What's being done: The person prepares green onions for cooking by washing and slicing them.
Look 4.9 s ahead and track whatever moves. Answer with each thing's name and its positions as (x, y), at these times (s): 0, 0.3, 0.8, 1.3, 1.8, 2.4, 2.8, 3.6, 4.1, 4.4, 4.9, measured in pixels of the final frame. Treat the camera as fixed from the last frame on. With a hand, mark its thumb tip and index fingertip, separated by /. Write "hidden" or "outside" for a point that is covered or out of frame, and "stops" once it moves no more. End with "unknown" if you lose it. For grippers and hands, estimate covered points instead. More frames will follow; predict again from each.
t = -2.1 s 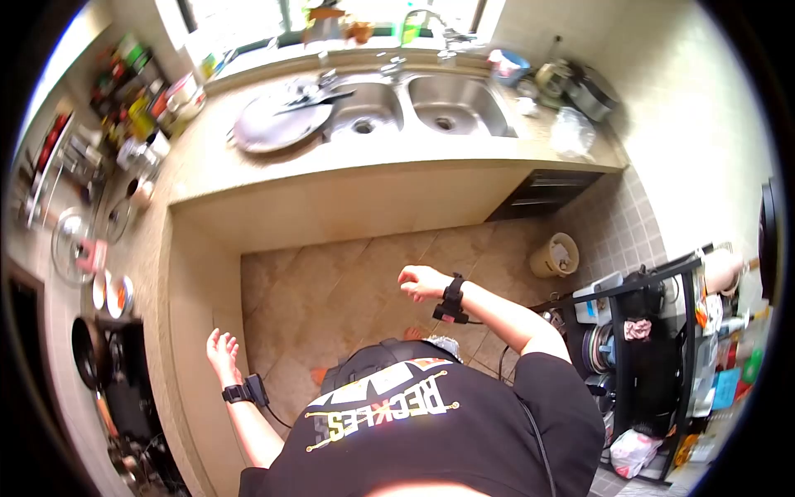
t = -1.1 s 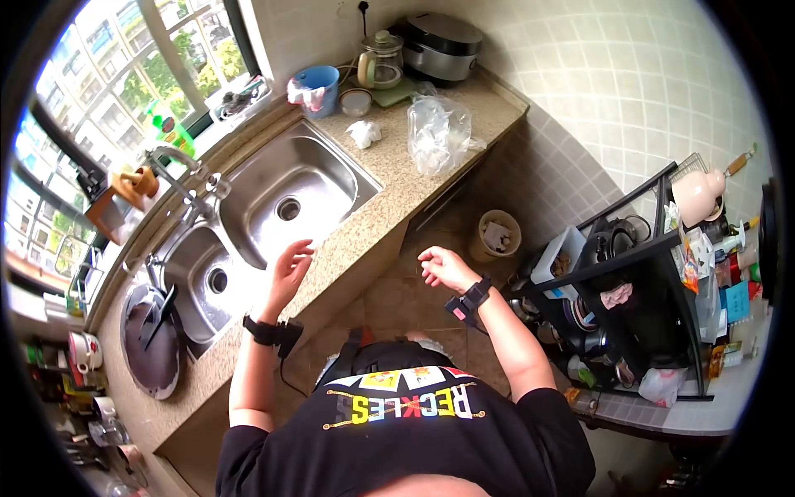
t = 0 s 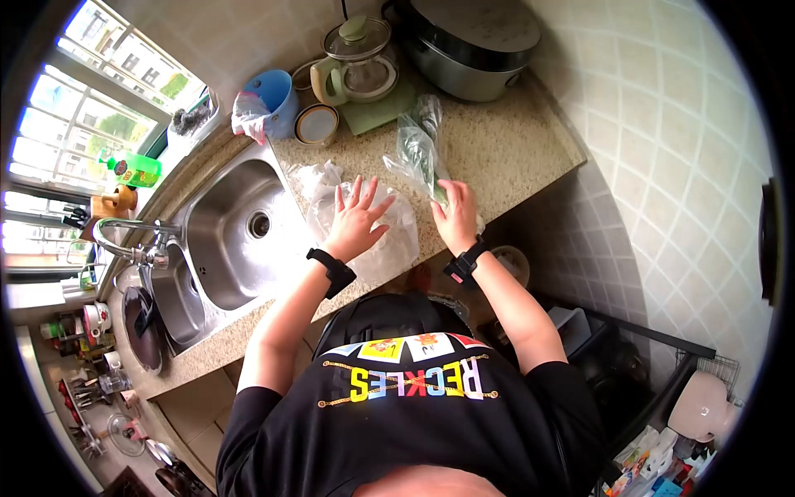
empty clear plastic bag: (370, 232) (347, 212) stops
clear plastic bag of green onions: (421, 152) (426, 153) (417, 140) (406, 197) (434, 198) (457, 185) (458, 188) (438, 176) (442, 177) (445, 180) (449, 184)
left hand: (386, 222)/(392, 192) (386, 207)/(394, 176) (411, 189)/(393, 149) (404, 214)/(409, 202) (404, 236)/(421, 199) (411, 231)/(441, 215) (421, 242)/(450, 238) (438, 254)/(447, 244) (441, 202)/(431, 206) (453, 208)/(442, 209) (438, 191)/(439, 181)
right hand: (437, 199)/(443, 179) (455, 190)/(455, 179) (458, 195)/(447, 187) (479, 194)/(482, 187) (478, 177)/(476, 175) (479, 215)/(475, 211) (473, 213)/(481, 209) (454, 197)/(454, 190) (454, 223)/(458, 218) (452, 229)/(454, 225) (461, 227)/(465, 225)

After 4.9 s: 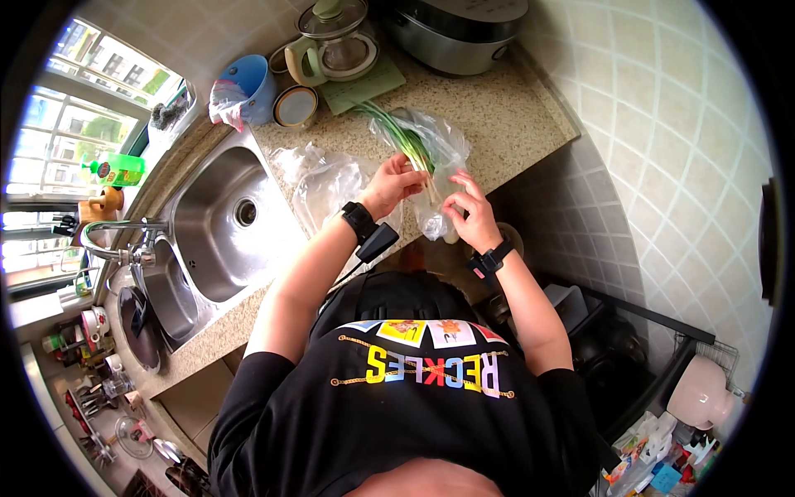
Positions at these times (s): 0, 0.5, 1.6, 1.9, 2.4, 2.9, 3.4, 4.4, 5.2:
clear plastic bag of green onions: (435, 162) (433, 164) (424, 135) stops
small bunch of green onions: (407, 145) (371, 146) (153, 343) (131, 368) (137, 314) (133, 299) (130, 287) (136, 284) (144, 280)
chrome faucet handle: (132, 262) (132, 262) (132, 262) (132, 262) (132, 262) (132, 262) (140, 246) (150, 238) (150, 238)
left hand: (423, 169)/(424, 158) (386, 161)/(386, 143) (194, 308)/(191, 295) (165, 339)/(163, 327) (128, 332)/(130, 322) (115, 263)/(116, 255) (132, 254)/(128, 242) (177, 262)/(182, 256) (171, 261)/(175, 252)
right hand: (449, 206)/(453, 204) (453, 208)/(455, 194) (259, 276)/(257, 266) (191, 330)/(190, 323) (182, 275)/(184, 279) (188, 267)/(191, 271) (184, 262)/(188, 266) (188, 256)/(189, 254) (211, 248)/(213, 248)

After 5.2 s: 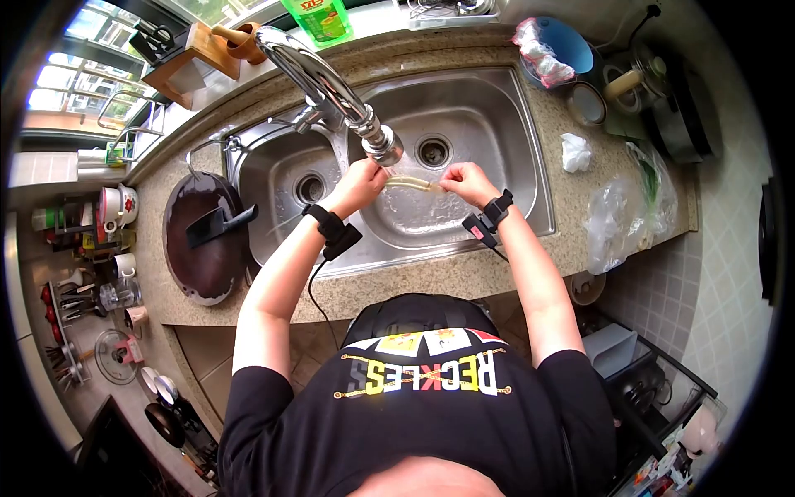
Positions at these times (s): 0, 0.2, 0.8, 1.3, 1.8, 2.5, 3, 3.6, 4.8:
left hand: (387, 169)/(393, 159) (389, 170)/(394, 158) (388, 173)/(384, 172) (399, 178)/(392, 180) (390, 169)/(389, 171) (398, 177)/(396, 174) (395, 176)/(395, 158) (395, 176)/(386, 187) (392, 171)/(386, 181)
right hand: (441, 178)/(443, 180) (449, 171)/(448, 169) (435, 170)/(430, 168) (438, 154)/(432, 165) (469, 154)/(461, 155) (447, 154)/(438, 152) (431, 178)/(427, 177) (430, 175)/(428, 176) (425, 175)/(421, 174)

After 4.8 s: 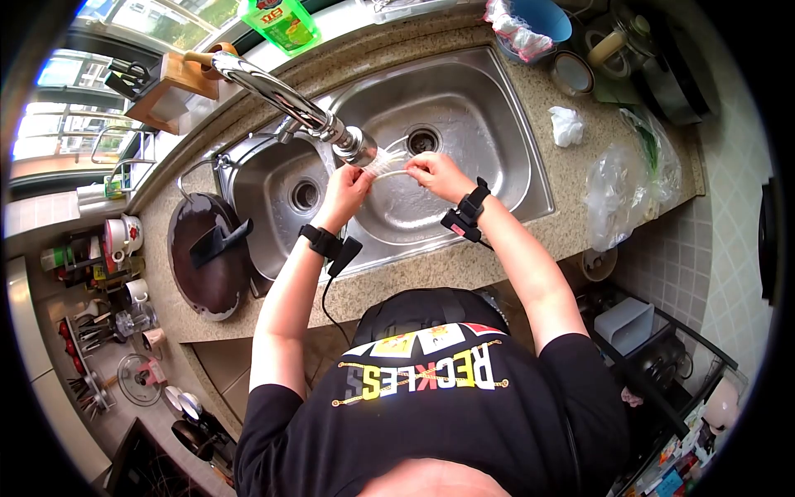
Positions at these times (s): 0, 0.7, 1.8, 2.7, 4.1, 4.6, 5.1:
small bunch of green onions: (371, 173) (375, 170) (378, 182) (380, 189) (380, 191) (378, 190) (350, 190)
left hand: (373, 170)/(369, 181) (381, 170)/(377, 173) (391, 168)/(392, 161) (394, 179)/(384, 161) (393, 180)/(390, 182) (391, 191)/(388, 191) (364, 194)/(362, 193)
right hand: (408, 169)/(404, 169) (408, 154)/(405, 158) (400, 170)/(400, 174) (407, 162)/(408, 154) (405, 164)/(404, 169) (415, 162)/(410, 165) (475, 137)/(473, 137)

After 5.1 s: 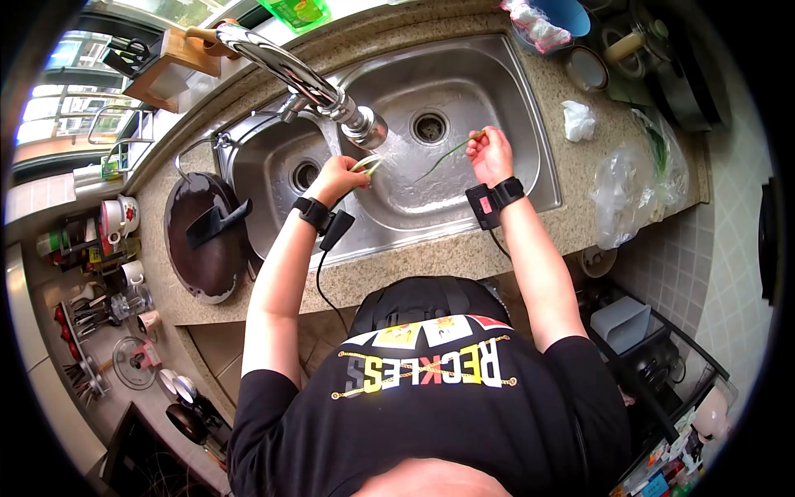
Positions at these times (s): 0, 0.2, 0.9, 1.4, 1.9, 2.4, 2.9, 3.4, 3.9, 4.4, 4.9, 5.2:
small bunch of green onions: (355, 173) (355, 173) (368, 174) (368, 172) (358, 171) (353, 188) (368, 165) (370, 165) (375, 164) (365, 162) (367, 162) (364, 170)
left hand: (369, 177)/(368, 176) (371, 162)/(369, 167) (384, 167)/(380, 171) (382, 172)/(378, 175) (373, 163)/(370, 166) (369, 150)/(366, 152) (384, 164)/(381, 169) (383, 161)/(379, 171) (388, 160)/(386, 170) (372, 168)/(371, 169) (373, 157)/(379, 161) (382, 157)/(379, 158)
right hand: (487, 125)/(484, 124) (477, 123)/(474, 124) (417, 157)/(417, 152) (441, 142)/(439, 137) (420, 156)/(419, 149) (394, 149)/(391, 160) (409, 147)/(408, 148) (415, 136)/(418, 140) (400, 148)/(402, 153) (474, 99)/(467, 103) (434, 119)/(427, 125) (405, 137)/(399, 141)

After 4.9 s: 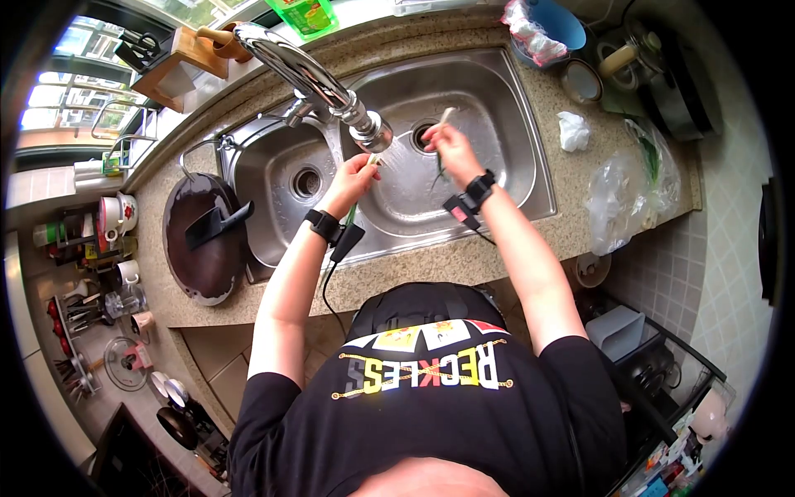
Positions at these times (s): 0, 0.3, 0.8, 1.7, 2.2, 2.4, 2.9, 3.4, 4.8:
small bunch of green onions: (370, 168) (367, 176) (390, 178) (387, 183) (384, 181) (380, 180) (361, 179) (358, 182) (345, 175)
left hand: (376, 163)/(382, 167) (385, 163)/(382, 164) (407, 164)/(404, 163) (398, 174)/(396, 177) (398, 171)/(395, 176) (395, 167)/(395, 170) (376, 170)/(376, 172) (372, 180)/(370, 182) (360, 176)/(357, 178)
right hand: (436, 128)/(429, 133) (407, 145)/(401, 148) (416, 142)/(409, 141) (410, 168)/(406, 171) (403, 164)/(401, 164) (400, 162)/(402, 162) (451, 127)/(447, 140) (429, 134)/(426, 143) (419, 145)/(414, 139)

